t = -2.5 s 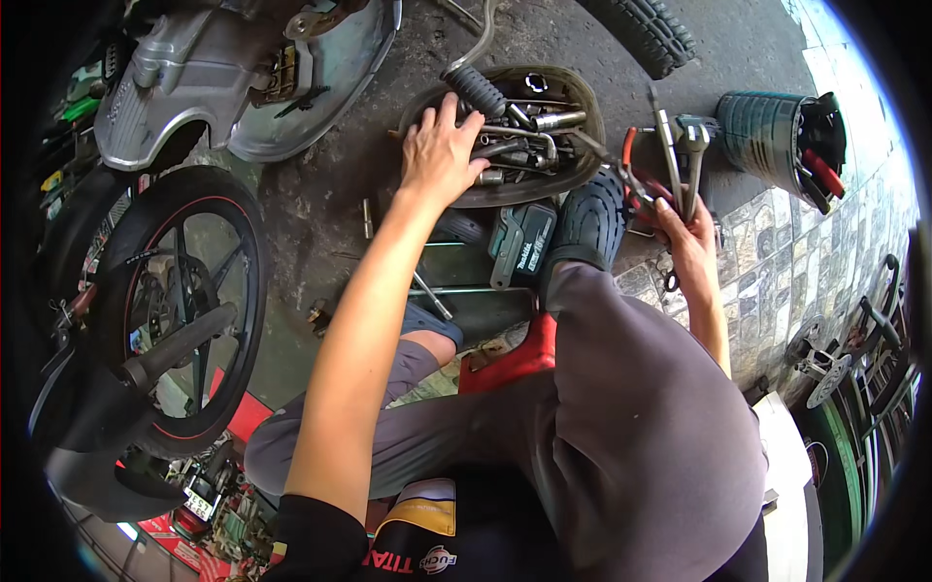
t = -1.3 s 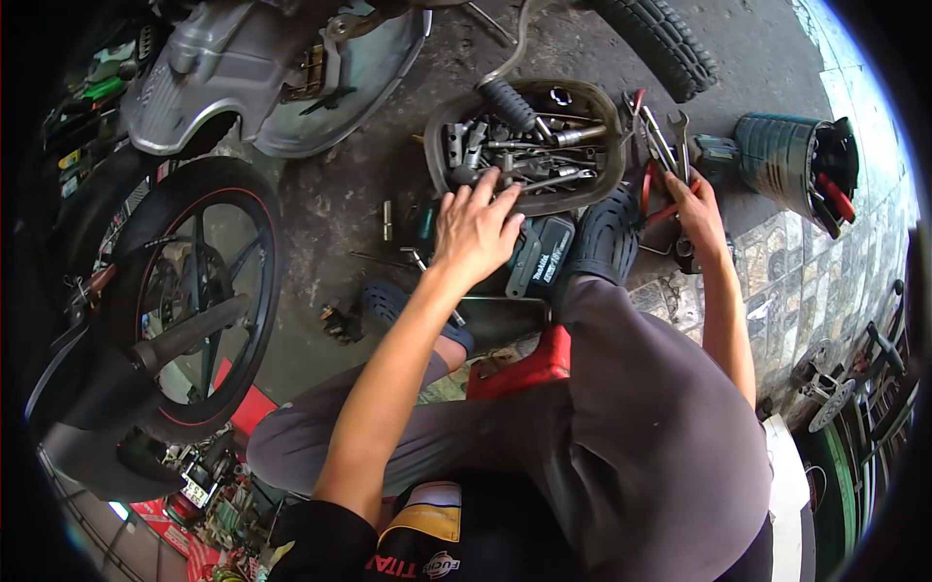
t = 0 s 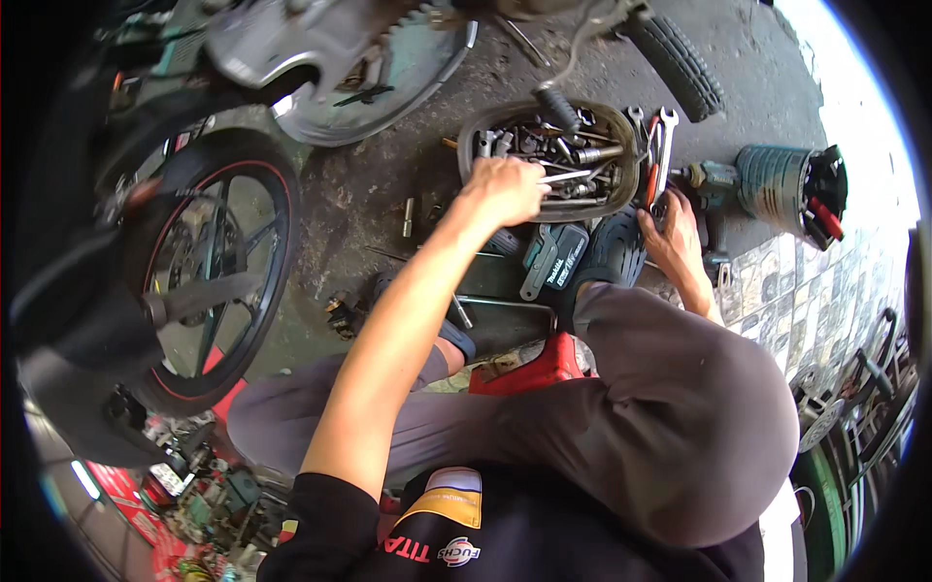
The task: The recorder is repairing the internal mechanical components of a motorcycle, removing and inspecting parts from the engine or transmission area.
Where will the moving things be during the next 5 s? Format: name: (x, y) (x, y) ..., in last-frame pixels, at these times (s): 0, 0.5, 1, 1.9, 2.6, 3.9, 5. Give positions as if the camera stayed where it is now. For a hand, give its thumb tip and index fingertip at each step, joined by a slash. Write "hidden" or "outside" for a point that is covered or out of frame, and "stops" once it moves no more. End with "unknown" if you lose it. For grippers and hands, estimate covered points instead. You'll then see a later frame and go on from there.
small slim steel wrench: (561, 178) (622, 187) (542, 141) hidden hidden (494, 182) (531, 185)
left hand: (544, 189)/(529, 187) (599, 217)/(579, 210) (441, 139)/(469, 149) (311, 56)/(323, 48) (313, 55)/(319, 44) (300, 64)/(307, 49) (327, 41)/(342, 34)
right hand: (643, 211)/(663, 187) (606, 167)/(615, 218) (536, 171)/(544, 156) (380, 82)/(384, 72) (410, 96)/(394, 82) (499, 200)/(503, 209) (533, 193)/(534, 211)

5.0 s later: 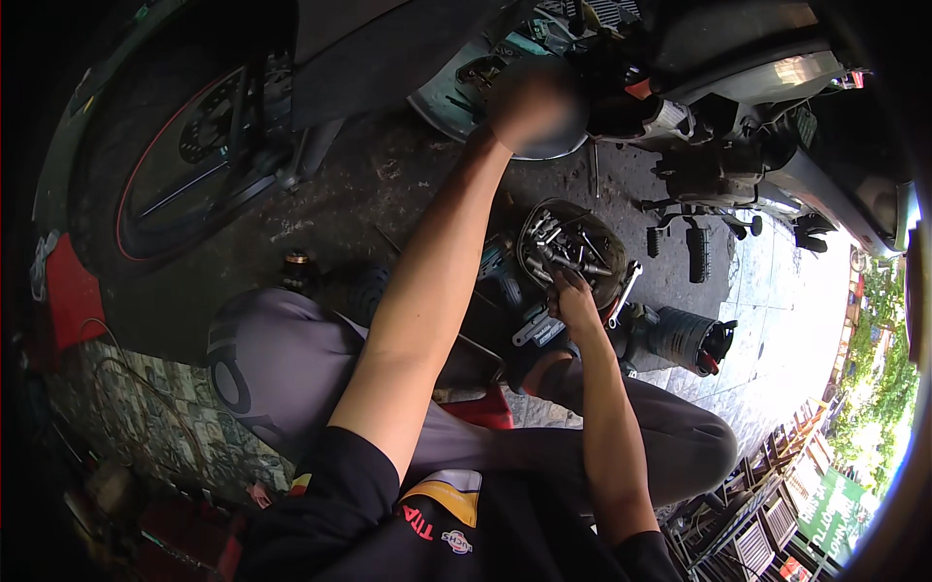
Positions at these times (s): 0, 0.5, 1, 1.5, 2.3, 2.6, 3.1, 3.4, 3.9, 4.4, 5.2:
L-shaped steel socket wrench: (437, 298) (437, 298) (437, 298) (437, 298) (434, 309) (496, 181) (509, 108) (511, 110) (518, 113) (545, 104) (529, 86)
small slim steel wrench: (555, 265) (554, 265) (592, 270) hidden hidden hidden hidden hidden hidden hidden hidden
left hand: (561, 81)/(560, 83) (567, 78)/(567, 79) (521, 96)/(533, 94) (477, 166)/(482, 170) (445, 259)/(434, 251) (501, 134)/(492, 131) (529, 46)/(522, 34) (538, 49)/(533, 41) (547, 52)/(544, 46) (541, 25)/(555, 45) (553, 17)/(527, 0)
right hand: (556, 271)/(549, 283) (554, 271)/(542, 272) (583, 273)/(581, 266) (592, 268)/(592, 263) (439, 310)/(450, 296) (484, 193)/(490, 187) (490, 114)/(489, 90) (492, 111)/(491, 101) (504, 103)/(488, 119) (523, 104)/(503, 125) (501, 81)/(491, 83)

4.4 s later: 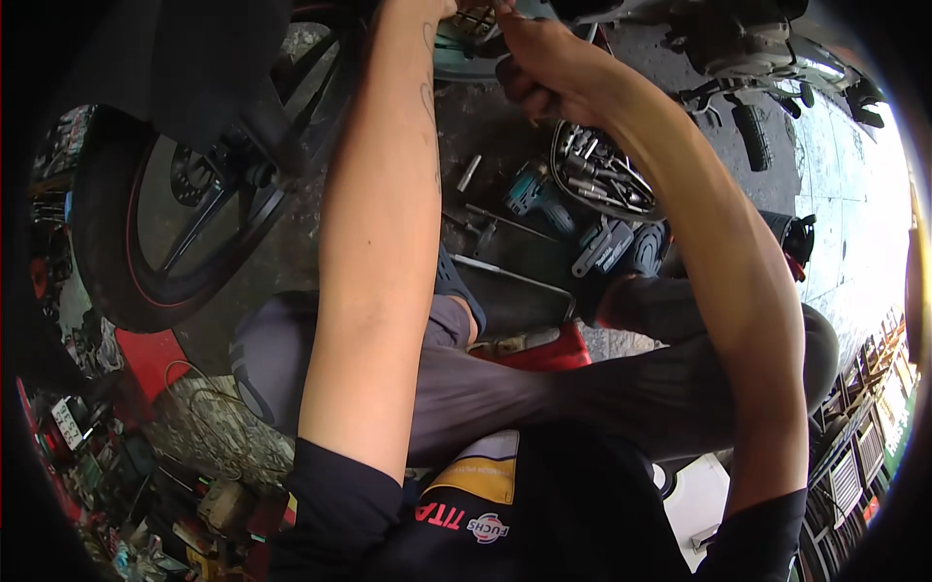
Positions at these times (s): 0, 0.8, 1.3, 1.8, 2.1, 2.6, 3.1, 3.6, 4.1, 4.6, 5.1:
L-shaped steel socket wrench: (501, 9) outside outside outside outside outside outside outside (492, 20) (508, 12) (526, 5)
right hand: (480, 18)/(475, 48) (454, 6)/(451, 13) (446, 6)/(438, 3) outside (449, 15)/outside outside/(476, 47) outside/(485, 33) outside/(493, 52) (472, 38)/(472, 51) (468, 18)/(460, 11) (433, 28)/(441, 3)

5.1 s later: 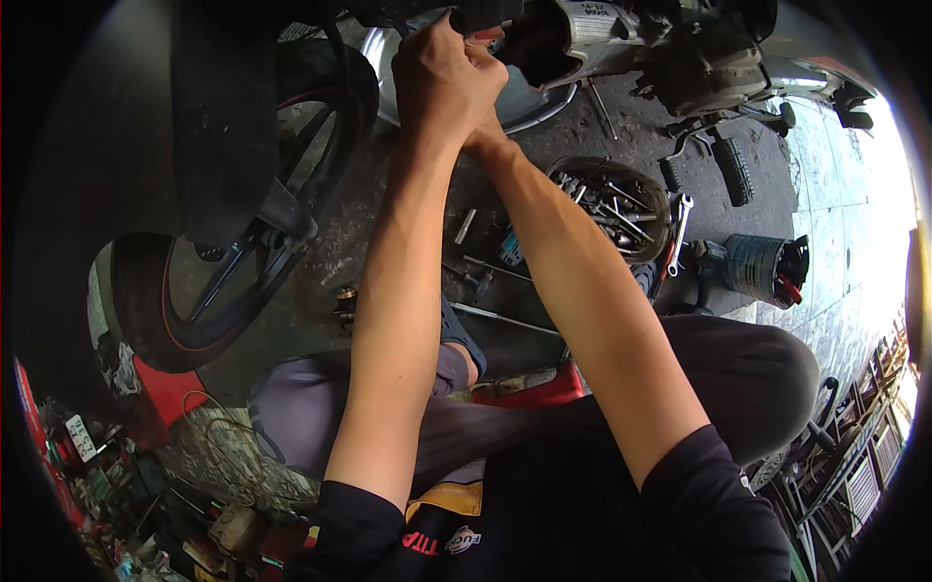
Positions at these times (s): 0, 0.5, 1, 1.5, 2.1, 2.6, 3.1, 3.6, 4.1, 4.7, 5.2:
L-shaped steel socket wrench: (486, 75) (500, 64) (442, 73) (432, 71) (465, 43) (449, 98) (451, 83) (454, 66) (458, 44) (474, 124) (487, 114)
left hand: (467, 36)/(469, 15) outside/(482, 17) outside outside outside (444, 35)/(442, 34) (438, 36)/(441, 28) (446, 36)/(452, 22) outside (477, 52)/(489, 64) (463, 72)/(481, 38)
right hand: (418, 97)/(425, 69) (498, 104)/(484, 124) (438, 106)/(441, 103) (428, 78)/(419, 82) (463, 62)/(462, 91) (444, 116)/(448, 108) (416, 91)/(427, 72) (401, 72)/(409, 46) (474, 42)/(461, 69) (473, 154)/(474, 137) (426, 109)/(428, 84)

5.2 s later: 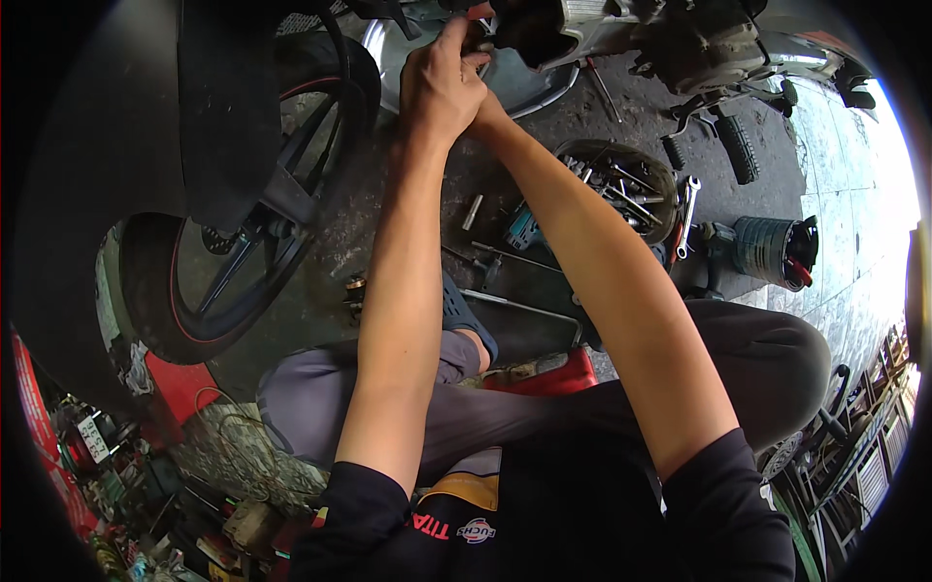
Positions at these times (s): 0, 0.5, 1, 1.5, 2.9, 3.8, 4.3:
L-shaped steel socket wrench: (487, 100) (504, 85) (483, 94) hidden (445, 64) (464, 62) (458, 190)
left hand: (462, 57)/(478, 23) (478, 26)/(483, 33) (485, 9)/outside (482, 12)/outside outside/(440, 4) outside outside
right hand: (429, 97)/(429, 73) (523, 87)/(507, 126) (465, 101)/(469, 88) (430, 64)/(430, 49) (448, 82)/(441, 77) (474, 74)/(456, 103) (478, 228)/(485, 221)

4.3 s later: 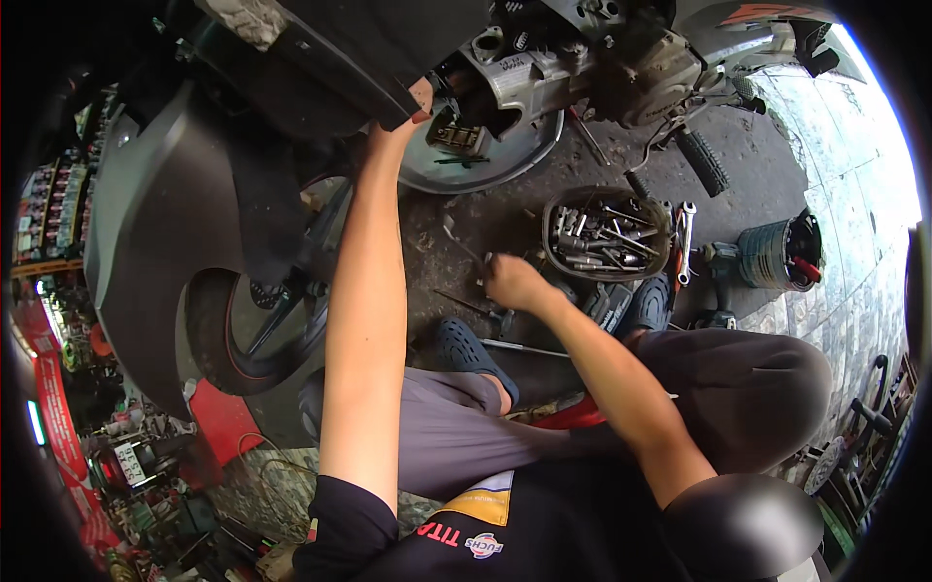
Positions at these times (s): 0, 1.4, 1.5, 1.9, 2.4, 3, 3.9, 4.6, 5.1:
L-shaped steel socket wrench: (466, 250) (475, 326) stops
left hand: (421, 54)/(406, 39) (425, 56)/(406, 43) (423, 54)/(405, 42) (409, 54)/(422, 53) (395, 51)/(415, 49) (434, 86)/(447, 88) (446, 88)/(459, 97) stops
right hand: (486, 281)/(493, 275) (613, 296)/(611, 265) (612, 299)/(610, 268) (600, 301)/(598, 272) (598, 297)/(596, 269) (593, 302)/(588, 267) (586, 291)/(579, 257) (588, 290)/(580, 256) (591, 289)/(589, 257)

